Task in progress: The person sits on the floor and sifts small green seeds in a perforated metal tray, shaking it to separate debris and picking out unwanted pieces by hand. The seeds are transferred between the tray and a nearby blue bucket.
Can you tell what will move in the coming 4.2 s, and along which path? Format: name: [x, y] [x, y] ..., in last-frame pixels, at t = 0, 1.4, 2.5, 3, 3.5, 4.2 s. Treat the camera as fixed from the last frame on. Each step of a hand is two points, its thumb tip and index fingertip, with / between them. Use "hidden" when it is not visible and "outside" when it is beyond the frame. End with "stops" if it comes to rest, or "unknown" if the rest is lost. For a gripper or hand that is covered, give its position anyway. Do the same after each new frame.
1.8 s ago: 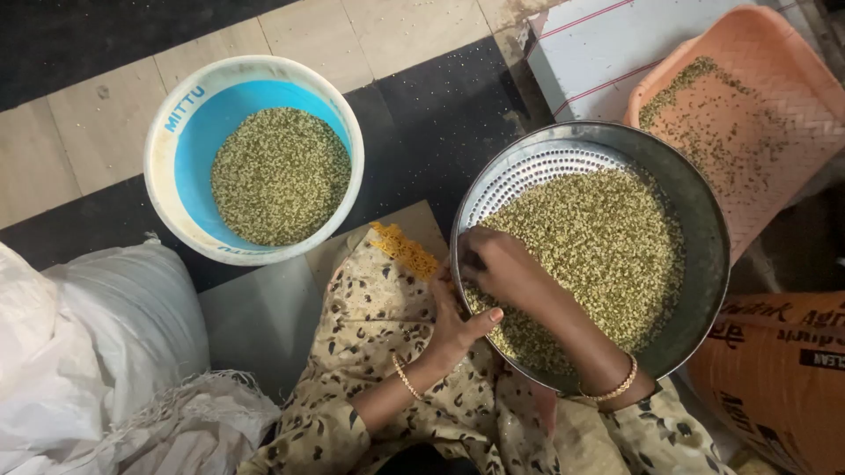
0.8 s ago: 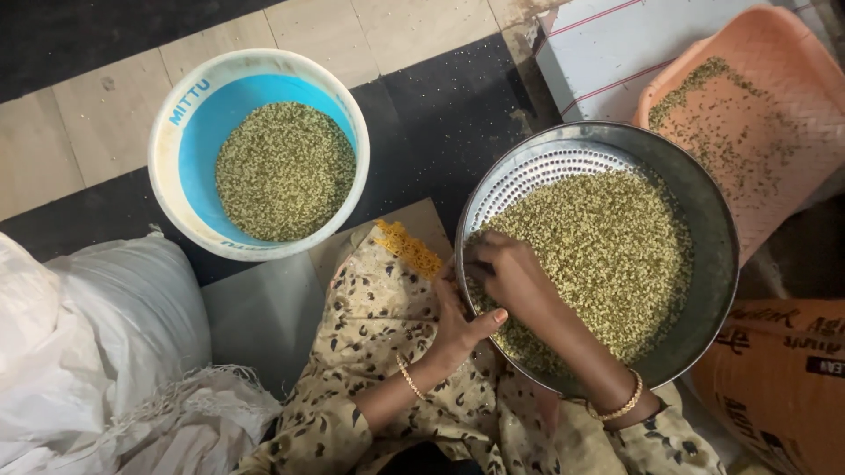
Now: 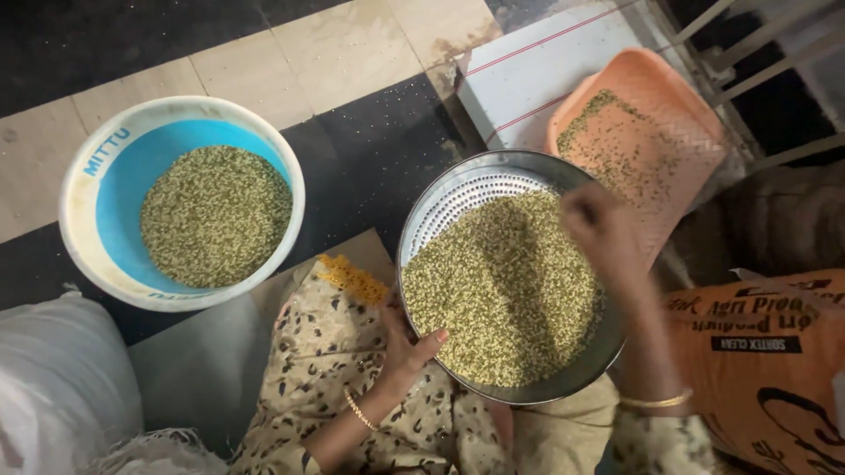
round perforated metal sieve tray with green seeds: [518, 277] [526, 282] [529, 293] [560, 329] [501, 285] [525, 290]
left hand: [445, 331]/[386, 294] [432, 320]/[396, 276] [427, 304]/[389, 286] [478, 329]/[445, 272] [385, 285]/[386, 276] [421, 291]/[383, 262]
right hand: [568, 214]/[565, 209] [626, 290]/[633, 271] [584, 383]/[612, 377] [585, 425]/[645, 427] [552, 369]/[625, 363] [571, 377]/[619, 360]

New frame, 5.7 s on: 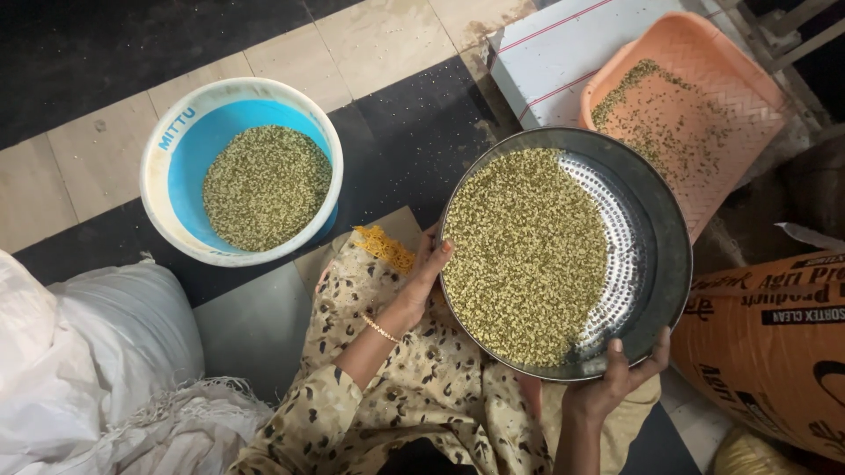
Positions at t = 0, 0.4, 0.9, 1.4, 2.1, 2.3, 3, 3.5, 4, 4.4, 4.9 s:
round perforated metal sieve tray with green seeds: [565, 255] [566, 255] [579, 265] [531, 231] [536, 236] [605, 286] [601, 287] [542, 245] [515, 218] [581, 283] [586, 276]
left hand: [449, 248]/[441, 226] [448, 248]/[441, 225] [474, 260]/[455, 228] [412, 226]/[424, 225] [416, 226]/[429, 225] [515, 286]/[475, 234] [518, 287]/[477, 235] [431, 242]/[434, 238] [397, 226]/[413, 227] [493, 277]/[462, 239] [484, 275]/[467, 247]
right hand: [610, 343]/[665, 327] [611, 342]/[665, 329] [615, 362]/[667, 345] [580, 316]/[632, 297] [603, 311]/[637, 297] [645, 373]/[695, 364] [647, 371]/[684, 359] [606, 330]/[640, 317] [593, 292]/[637, 270] [625, 359]/[665, 347] [642, 360]/[677, 354]

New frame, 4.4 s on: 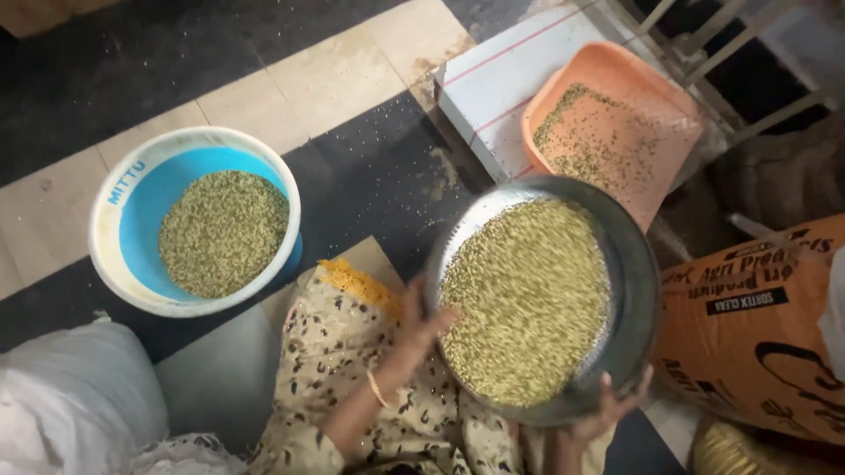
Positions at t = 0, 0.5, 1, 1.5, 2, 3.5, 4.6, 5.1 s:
round perforated metal sieve tray with green seeds: [541, 300] [546, 292] [480, 257] [492, 256] [547, 304] [495, 260] [553, 308] [512, 279]
left hand: [457, 302]/[428, 268] [449, 302]/[434, 275] [369, 264]/[381, 264] [382, 264]/[396, 260] [457, 297]/[431, 268] [383, 264]/[396, 260] [465, 310]/[438, 276] [403, 273]/[401, 267]
right hand: [591, 370]/[624, 354] [607, 369]/[641, 360] [547, 323]/[582, 305] [558, 326]/[588, 310] [599, 374]/[633, 363] [557, 332]/[584, 320] [583, 389]/[623, 384] [564, 364]/[597, 355]

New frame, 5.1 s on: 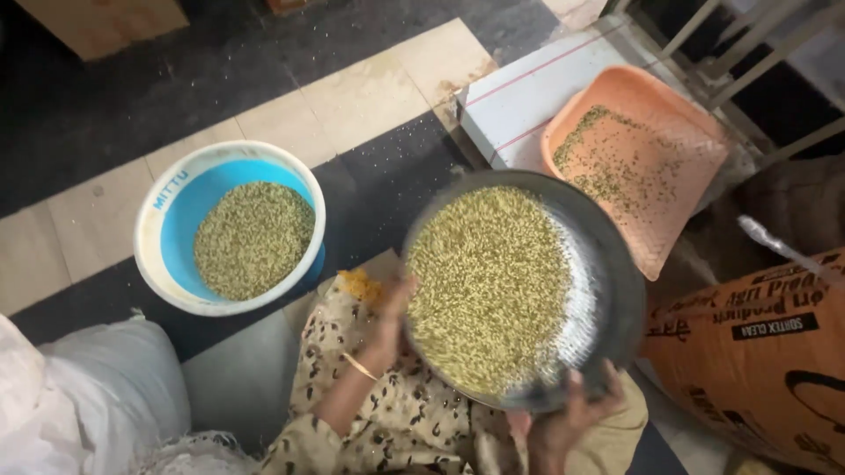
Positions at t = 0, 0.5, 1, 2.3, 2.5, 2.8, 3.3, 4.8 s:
round perforated metal sieve tray with green seeds: [523, 290] [490, 259] [523, 283] [538, 296] [516, 271] [536, 292] stops
left hand: [416, 280]/[414, 275] [376, 267]/[389, 263] [420, 281]/[419, 276] [436, 288]/[437, 273] [406, 265]/[417, 264] [437, 277]/[427, 262] [442, 281]/[425, 271] [433, 286]/[406, 284]
right hand: [574, 377]/[607, 369] [556, 328]/[584, 314] [571, 361]/[611, 353] [586, 379]/[622, 374] [575, 348]/[604, 335] [583, 379]/[618, 370] [593, 394]/[620, 386] [583, 266]/[585, 256]

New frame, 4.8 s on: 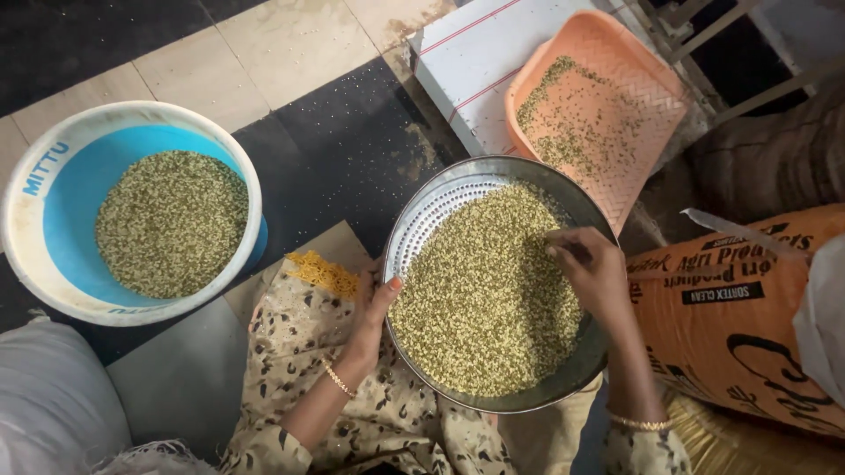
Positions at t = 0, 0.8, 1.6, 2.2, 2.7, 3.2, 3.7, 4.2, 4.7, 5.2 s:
left hand: [394, 283]/[361, 270] [393, 292]/[378, 266] [396, 291]/[390, 264] stops
right hand: [551, 250]/[552, 238] [526, 250]/[519, 242] [495, 240]/[491, 226] [532, 234]/[530, 238] [514, 241]/[499, 247] [437, 270]/[431, 266] [440, 254]/[435, 249] [441, 266]/[437, 262] [514, 291]/[507, 280] [515, 304]/[510, 296]

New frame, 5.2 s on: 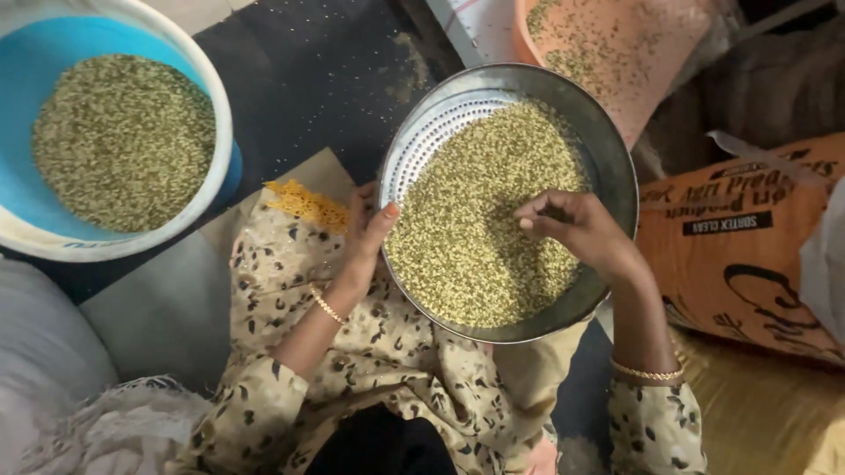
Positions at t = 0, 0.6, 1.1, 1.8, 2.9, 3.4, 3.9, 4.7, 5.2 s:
left hand: [396, 208]/[383, 182] [395, 199]/[360, 179] [394, 201]/[383, 175] [397, 205]/[389, 178] stops
right hand: [523, 225]/[518, 217] [701, 161]/[693, 155] [685, 78]/[678, 62] [439, 203]/[425, 193] [676, 39]/[681, 22] [448, 201]/[438, 189] [455, 185]/[446, 183] [610, 66]/[601, 56] [464, 196]/[452, 185]

